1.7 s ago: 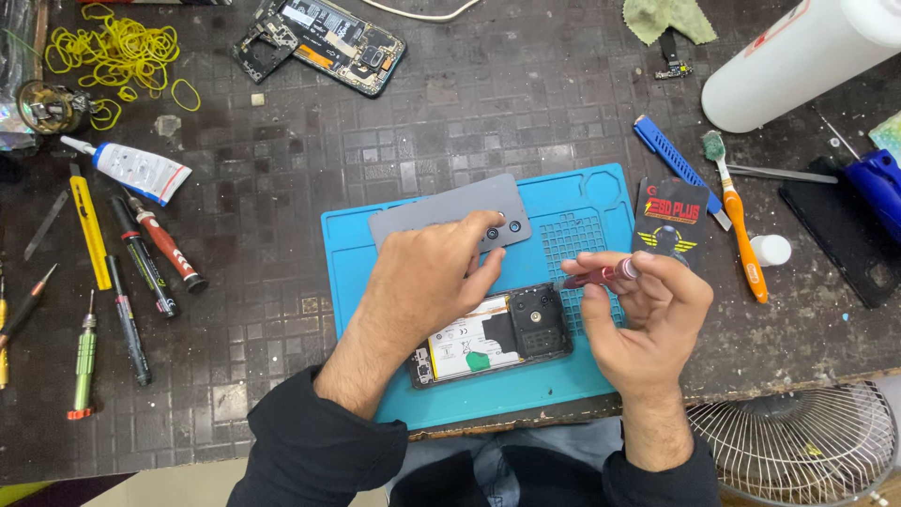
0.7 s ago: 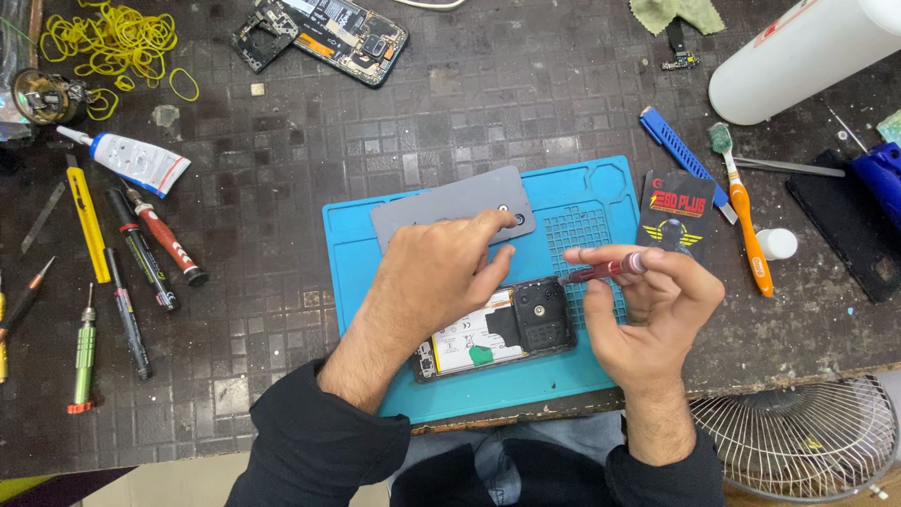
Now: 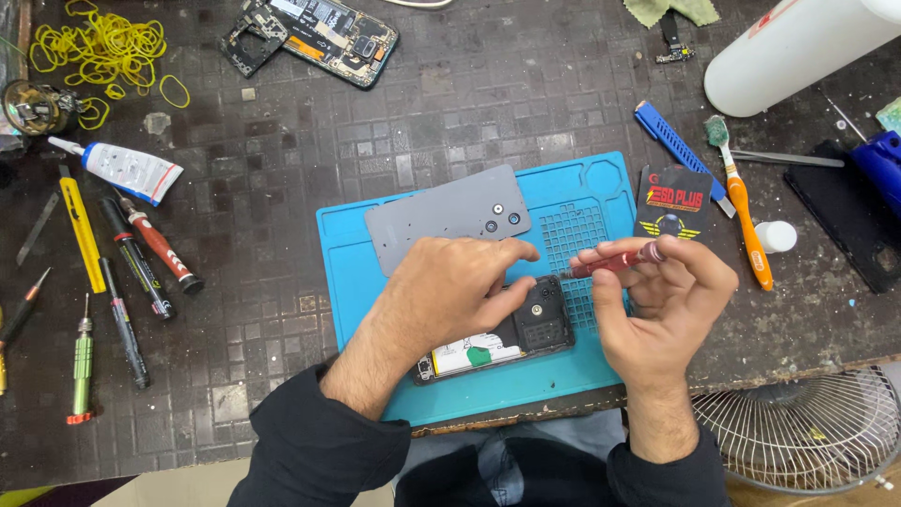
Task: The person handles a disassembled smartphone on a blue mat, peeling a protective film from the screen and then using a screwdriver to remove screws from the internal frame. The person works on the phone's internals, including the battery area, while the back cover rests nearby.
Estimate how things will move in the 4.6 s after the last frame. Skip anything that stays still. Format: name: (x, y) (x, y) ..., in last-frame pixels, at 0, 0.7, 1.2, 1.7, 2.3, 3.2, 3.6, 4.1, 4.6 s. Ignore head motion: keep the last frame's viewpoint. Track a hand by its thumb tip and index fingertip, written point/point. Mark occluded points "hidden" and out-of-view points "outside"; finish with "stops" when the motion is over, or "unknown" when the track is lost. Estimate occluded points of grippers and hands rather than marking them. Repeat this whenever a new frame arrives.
red precision screwdriver: (608, 263) (587, 269) (570, 278) (579, 281) (559, 272) (575, 268) (577, 271) (579, 265) (581, 277)
left hand: (528, 286)/(531, 257) (524, 278)/(524, 258) (523, 273)/(520, 258) (527, 273)/(524, 260) (520, 264)/(514, 254) stops
right hand: (601, 268)/(664, 242) (573, 278)/(630, 252) (565, 287)/(604, 267) (577, 278)/(625, 264) (556, 284)/(588, 252) (572, 277)/(610, 247) (565, 285)/(614, 255) (573, 276)/(617, 250) (569, 287)/(617, 257)

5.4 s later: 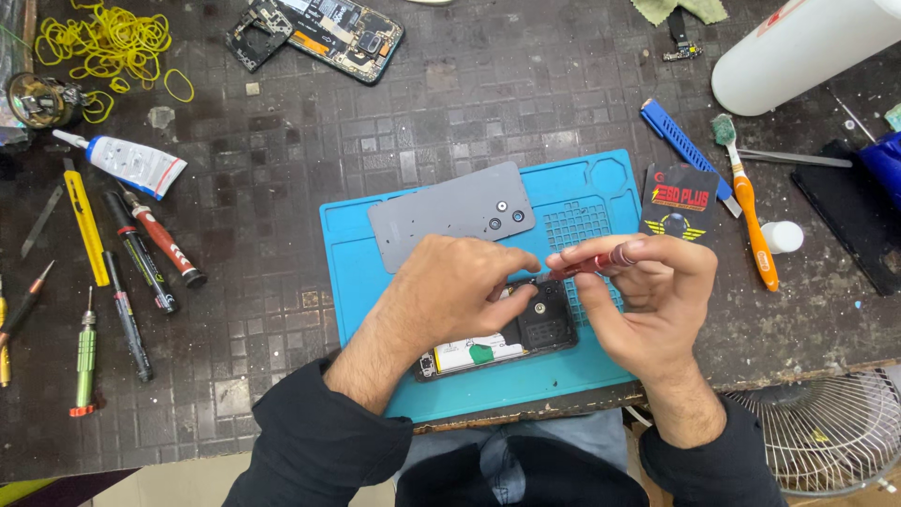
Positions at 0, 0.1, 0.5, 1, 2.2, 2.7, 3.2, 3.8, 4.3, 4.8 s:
red precision screwdriver: (583, 266) (585, 266) (569, 264) (561, 266) (546, 268) (547, 268) (546, 274) stops
left hand: (528, 291)/(535, 268) (527, 287)/(531, 271) (491, 233)/(489, 221) (490, 236)/(488, 222) (495, 237)/(492, 224) (496, 239)/(494, 225) (500, 242)/(497, 228) (502, 244)/(500, 229) stops
right hand: (581, 271)/(631, 241) (582, 270)/(635, 246) (566, 273)/(615, 241) (556, 277)/(599, 244) (530, 281)/(573, 247) (546, 278)/(575, 251) (530, 290)/(571, 262) (537, 288)/(573, 261) (545, 277)/(582, 252) (543, 291)/(586, 258)

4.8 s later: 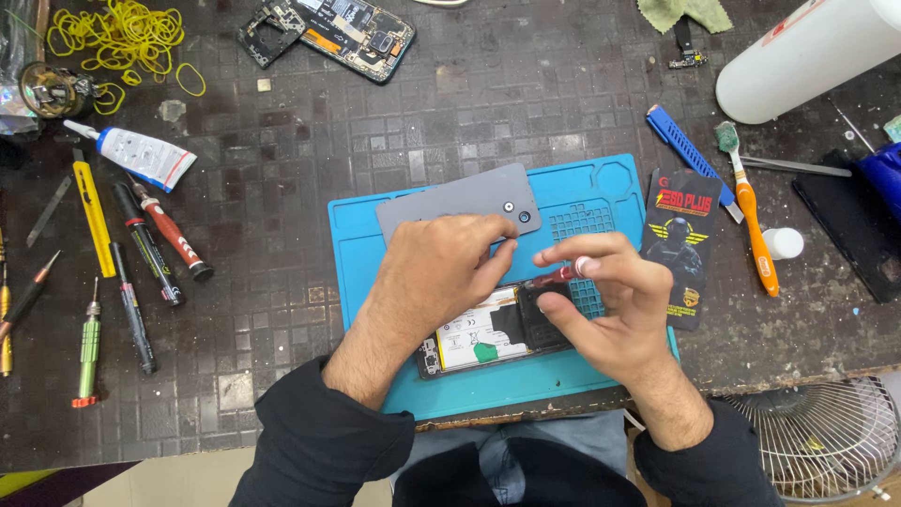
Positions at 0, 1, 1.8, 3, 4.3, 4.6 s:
red precision screwdriver: (558, 276) (568, 268) (581, 287) (606, 357) (596, 346) (608, 352)
left hand: (515, 246)/(510, 235) (497, 280)/(515, 260) (486, 225)/(477, 216) (492, 226)/(485, 213) (497, 229)/(490, 216) (497, 230)/(492, 217)
right hand: (549, 292)/(594, 259) (568, 277)/(614, 253) (569, 303)/(612, 267) (584, 356)/(640, 352) (591, 361)/(638, 343) (604, 364)/(643, 343)

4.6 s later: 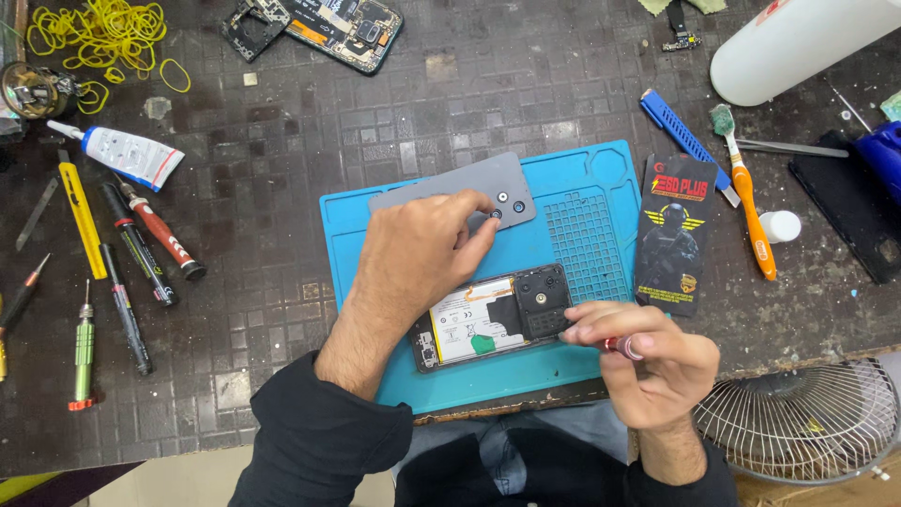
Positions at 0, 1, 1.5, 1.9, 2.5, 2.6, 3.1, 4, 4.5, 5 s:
red precision screwdriver: (607, 344) (599, 335) (601, 337) (600, 336) (596, 332) (597, 335) (599, 331) (594, 333) (624, 320) (650, 320)
left hand: (493, 223)/(488, 209) (494, 222)/(489, 210) (493, 224)/(489, 211) (492, 224)/(486, 213) (493, 223)/(488, 211) (493, 224)/(488, 212) (494, 225)/(490, 212) (495, 226)/(490, 216) (534, 270)/(520, 246) (541, 312)/(539, 302)
right hand: (603, 356)/(642, 334) (595, 342)/(653, 327) (588, 342)/(650, 328) (589, 344)/(649, 326) (593, 347)/(640, 324) (591, 343)/(643, 322) (599, 338)/(641, 321) (583, 344)/(632, 320) (619, 327)/(683, 291) (640, 330)/(715, 303)

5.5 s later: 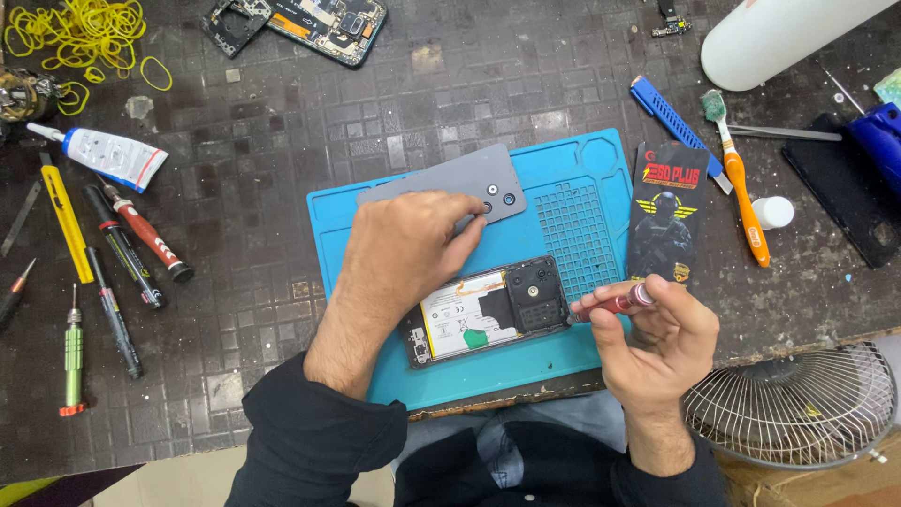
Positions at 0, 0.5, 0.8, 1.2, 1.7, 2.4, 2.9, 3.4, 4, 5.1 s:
red precision screwdriver: (614, 304) (604, 319) (605, 326) (610, 332) (597, 329) (609, 326) (605, 324) (609, 330) stops
right hand: (598, 311)/(654, 281) (590, 322)/(645, 301) (600, 328)/(643, 302) (602, 342)/(652, 325) (594, 345)/(637, 321) (605, 327)/(652, 307) (613, 328)/(652, 306) (612, 335)/(654, 321) (606, 345)/(649, 326) (604, 333)/(657, 322)

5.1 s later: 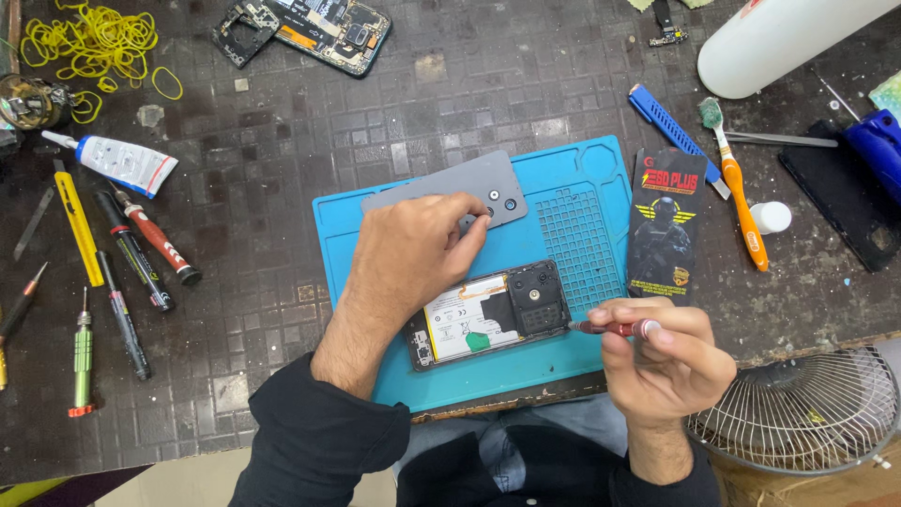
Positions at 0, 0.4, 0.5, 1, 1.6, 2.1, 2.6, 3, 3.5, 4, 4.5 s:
red precision screwdriver: (614, 328) (611, 326) (615, 326) (606, 331) (610, 320) (633, 317) (631, 321) (643, 321) (581, 337) (561, 337) (558, 341)
left hand: (484, 218)/(479, 215) (485, 219)/(481, 215) (485, 218)/(480, 214) (484, 219)/(480, 215) (500, 235)/(497, 227) (551, 330)/(549, 302) (537, 302)/(531, 300) (506, 229)/(504, 221) (472, 205)/(469, 188) stops
right hand: (604, 333)/(657, 322) (603, 328)/(661, 318) (613, 336)/(657, 317) (601, 345)/(648, 325) (603, 322)/(654, 304) (641, 318)/(703, 302) (648, 329)/(712, 322) (652, 328)/(721, 305) (579, 341)/(623, 307) (560, 349)/(594, 320) (564, 344)/(578, 326)

